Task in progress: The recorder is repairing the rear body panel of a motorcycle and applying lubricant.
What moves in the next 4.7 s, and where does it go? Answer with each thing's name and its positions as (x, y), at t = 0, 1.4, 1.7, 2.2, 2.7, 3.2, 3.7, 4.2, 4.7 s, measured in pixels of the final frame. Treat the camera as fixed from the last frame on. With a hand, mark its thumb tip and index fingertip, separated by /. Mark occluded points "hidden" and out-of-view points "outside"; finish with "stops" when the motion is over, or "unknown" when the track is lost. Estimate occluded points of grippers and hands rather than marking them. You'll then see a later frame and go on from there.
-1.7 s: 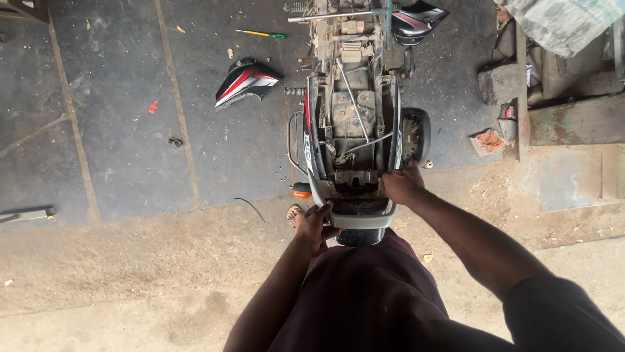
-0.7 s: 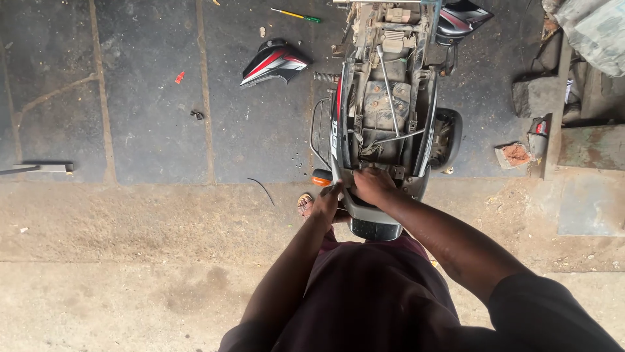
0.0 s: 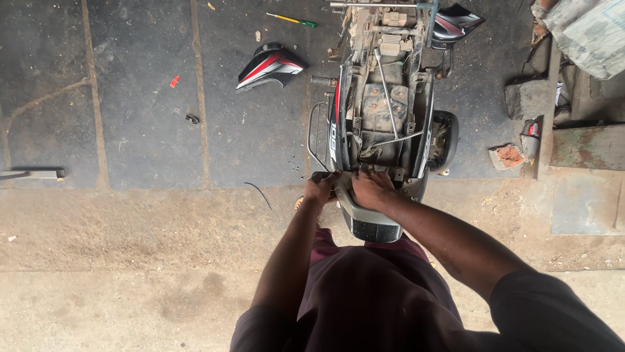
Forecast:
right hand: (360, 191)/(362, 181) (359, 191)/(361, 183) (359, 192)/(361, 182) (356, 183)/(353, 167) (355, 179)/(351, 166) (355, 179)/(355, 170) (356, 181)/(361, 181) (355, 181)/(359, 175) (354, 178)/(351, 166)

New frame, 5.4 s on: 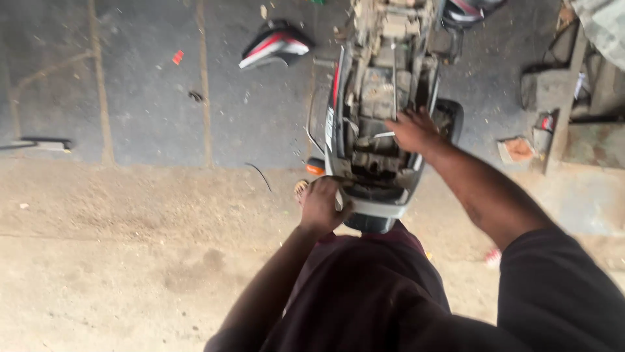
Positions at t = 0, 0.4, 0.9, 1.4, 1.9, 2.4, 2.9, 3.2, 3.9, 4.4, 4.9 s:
metal T-handle socket wrench: (395, 110) (516, 116) (465, 179) (448, 164) (439, 149) (450, 154) (444, 145) (441, 139) (446, 135) (447, 151) (435, 166)
left hand: (343, 193)/(337, 182) (374, 220)/(375, 198) (370, 218)/(373, 201) (368, 217)/(372, 198) (430, 159)/(433, 140) (436, 159)/(438, 154) (434, 160)/(441, 153) (436, 163)/(440, 155) (454, 90)/(462, 105) (469, 127)/(466, 141) (382, 230)/(368, 199)
right hand: (399, 135)/(389, 119) (522, 129)/(518, 118) (488, 183)/(486, 174) (456, 157)/(433, 134) (454, 156)/(435, 134) (457, 144)/(433, 128) (454, 161)/(460, 144) (440, 144)/(455, 140) (436, 151)/(432, 139) (437, 165)/(438, 151) (458, 159)/(439, 155)

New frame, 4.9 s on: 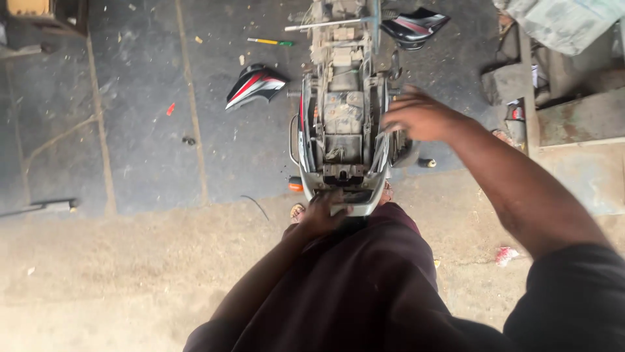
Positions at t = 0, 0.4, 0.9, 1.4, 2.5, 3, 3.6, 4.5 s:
metal T-handle socket wrench: (385, 137) (387, 138) (386, 142) (385, 144) (344, 167) (313, 160) (303, 151) (297, 152)
left hand: (353, 208)/(340, 185) (388, 157)/(378, 96) (382, 150)/(373, 150) (385, 149)/(373, 146) (346, 177)/(327, 142) (317, 168)/(313, 157) (304, 159)/(299, 156) (274, 124)/(280, 129)
right hand: (404, 127)/(388, 128) (394, 140)/(383, 127) (394, 148)/(385, 133) (395, 154)/(387, 133) (363, 168)/(350, 157) (330, 158)/(317, 151) (314, 151)/(302, 145) (315, 168)/(301, 139)

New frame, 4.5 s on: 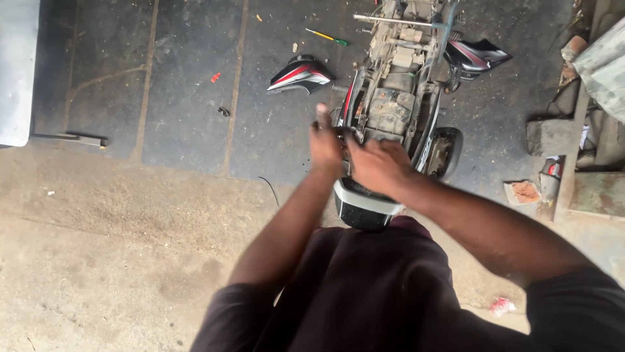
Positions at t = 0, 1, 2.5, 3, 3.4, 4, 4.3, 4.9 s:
metal T-handle socket wrench: (343, 144) (346, 146) (371, 158) (342, 133) (351, 134) (353, 132) (351, 134) (373, 129)
left hand: (329, 111)/(331, 118) (332, 135)/(355, 127) (339, 174)/(348, 167) (353, 131)/(328, 108) (327, 111)/(336, 111) (334, 112)/(342, 116) (338, 110)/(348, 114) (361, 143)/(376, 138)
right hand: (357, 163)/(351, 132) (363, 151)/(351, 142) (387, 149)/(384, 142) (361, 141)/(350, 138) (366, 151)/(363, 151) (363, 148)/(355, 148) (359, 150)/(351, 150) (378, 148)/(372, 146)

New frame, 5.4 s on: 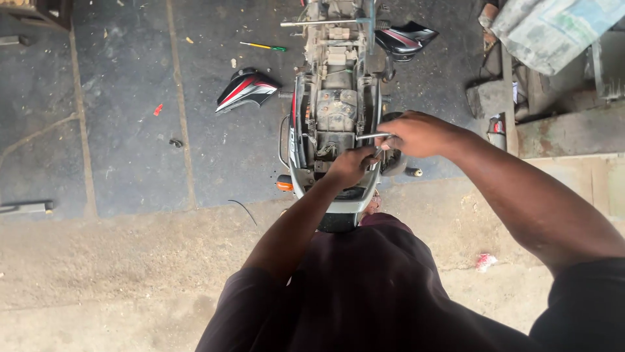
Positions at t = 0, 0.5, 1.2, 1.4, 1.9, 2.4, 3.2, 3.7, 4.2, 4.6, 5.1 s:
metal T-handle socket wrench: (379, 144) (380, 139) (365, 134) (367, 139) (369, 136) (380, 145) (380, 151) (370, 154) (376, 147) (368, 142) (373, 134)
left hand: (374, 160)/(379, 152) (377, 158)/(377, 152) (352, 125)/(364, 108) (351, 127)/(360, 122) (356, 124)/(363, 121) (378, 169)/(372, 166) (374, 165)/(377, 153) (377, 158)/(378, 147) (381, 159)/(378, 152) (378, 158)/(378, 149) (357, 143)/(362, 133)
right hand: (385, 147)/(380, 141) (388, 137)/(372, 124) (383, 146)/(379, 152) (380, 150)/(375, 154) (381, 145)/(373, 150) (398, 160)/(391, 162) (391, 137)/(374, 115) (360, 134)/(355, 122) (385, 136)/(367, 119) (383, 142)/(364, 121) (375, 149)/(370, 143)

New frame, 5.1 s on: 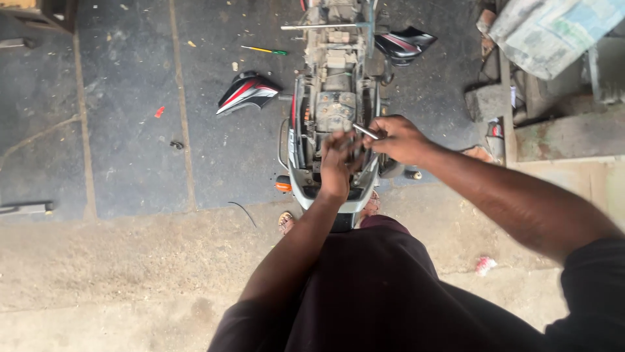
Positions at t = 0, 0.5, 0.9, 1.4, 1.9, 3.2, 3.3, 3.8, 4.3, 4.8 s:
metal T-handle socket wrench: (369, 136) (377, 143) (390, 153) (382, 168) (383, 186) (298, 142) (298, 153) (309, 162) (307, 177) (288, 159)
left hand: (353, 144)/(358, 135) (383, 148)/(385, 132) (390, 144)/(403, 143) (395, 153)/(395, 160) (357, 188)/(362, 178) (343, 220)/(338, 201) (342, 221)/(338, 202) (324, 194)/(312, 181) (305, 181)/(307, 174) (290, 169)/(288, 157)
right hand: (371, 151)/(366, 145) (375, 158)/(367, 147) (376, 166)/(376, 152) (369, 169)/(370, 158) (390, 186)/(391, 180) (307, 144)/(304, 144) (309, 151)/(305, 153) (302, 174)/(300, 165) (310, 183)/(293, 177) (293, 179)/(289, 162)

